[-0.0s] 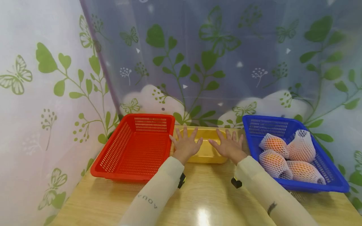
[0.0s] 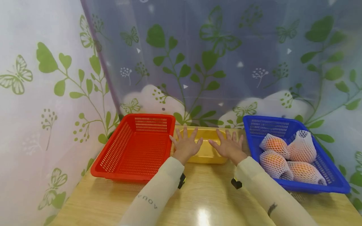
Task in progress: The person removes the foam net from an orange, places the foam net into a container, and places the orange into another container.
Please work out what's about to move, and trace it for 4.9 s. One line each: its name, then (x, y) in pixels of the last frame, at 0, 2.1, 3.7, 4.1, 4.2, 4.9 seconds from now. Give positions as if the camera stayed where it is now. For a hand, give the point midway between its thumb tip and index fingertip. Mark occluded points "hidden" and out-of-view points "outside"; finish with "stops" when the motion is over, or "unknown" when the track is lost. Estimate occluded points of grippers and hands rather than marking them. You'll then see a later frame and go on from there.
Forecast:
orange: (274, 164) (274, 164) hidden (272, 153) (272, 151) (267, 145)
white foam net: (276, 166) (276, 166) hidden (273, 156) (273, 155) (268, 151)

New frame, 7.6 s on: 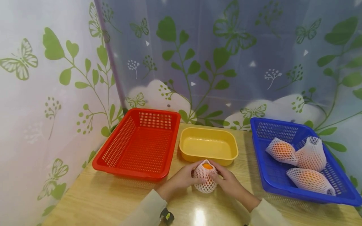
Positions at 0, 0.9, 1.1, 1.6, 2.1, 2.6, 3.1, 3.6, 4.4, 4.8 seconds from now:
orange: (206, 175) (206, 177) (206, 177) (206, 178) (207, 179) (206, 180) (208, 181) stops

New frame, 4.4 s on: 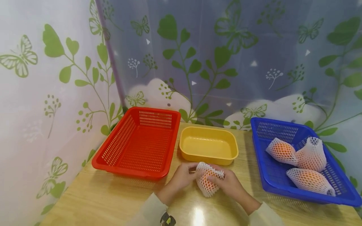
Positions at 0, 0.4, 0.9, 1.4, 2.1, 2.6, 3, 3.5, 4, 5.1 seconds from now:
left hand: (203, 165) (204, 168) (206, 170) (204, 170) (201, 165) (205, 170) (205, 173) (205, 173) (204, 168) (204, 171)

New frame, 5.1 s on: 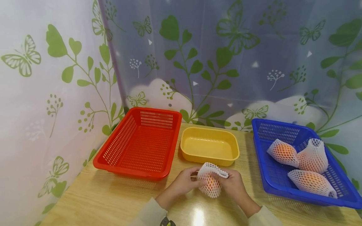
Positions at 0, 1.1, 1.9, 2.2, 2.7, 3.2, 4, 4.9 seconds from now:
white foam net: (210, 179) (211, 179) (211, 177) (212, 176) (213, 175) (213, 175) (210, 172) (210, 170)

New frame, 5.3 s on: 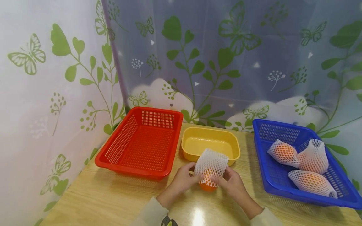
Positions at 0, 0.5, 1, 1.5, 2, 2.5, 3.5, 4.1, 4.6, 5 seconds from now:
white foam net: (211, 167) (212, 165) (213, 164) (218, 160) (224, 149) (226, 143) (224, 144) (224, 145) (223, 146) (226, 145)
left hand: (202, 168) (203, 166) (209, 170) (209, 170) (206, 175) stops
right hand: (211, 168) (211, 168) (211, 168) (217, 159) (224, 150) (228, 143) (228, 138) (225, 141) stops

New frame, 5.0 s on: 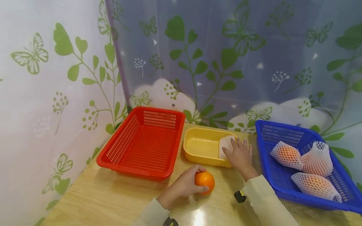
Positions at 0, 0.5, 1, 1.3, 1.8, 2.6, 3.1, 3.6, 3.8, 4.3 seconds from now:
orange: (205, 182) (203, 183) (201, 187) (200, 188) (197, 191) (179, 171) (162, 129) (157, 116) (156, 114) (151, 122)
left hand: (206, 177) (206, 177) (203, 181) (202, 184) (200, 188) (183, 168) (166, 127) (162, 115) (160, 113) (156, 121)
right hand: (225, 141) (215, 139) (194, 135) (182, 138) (175, 141) stops

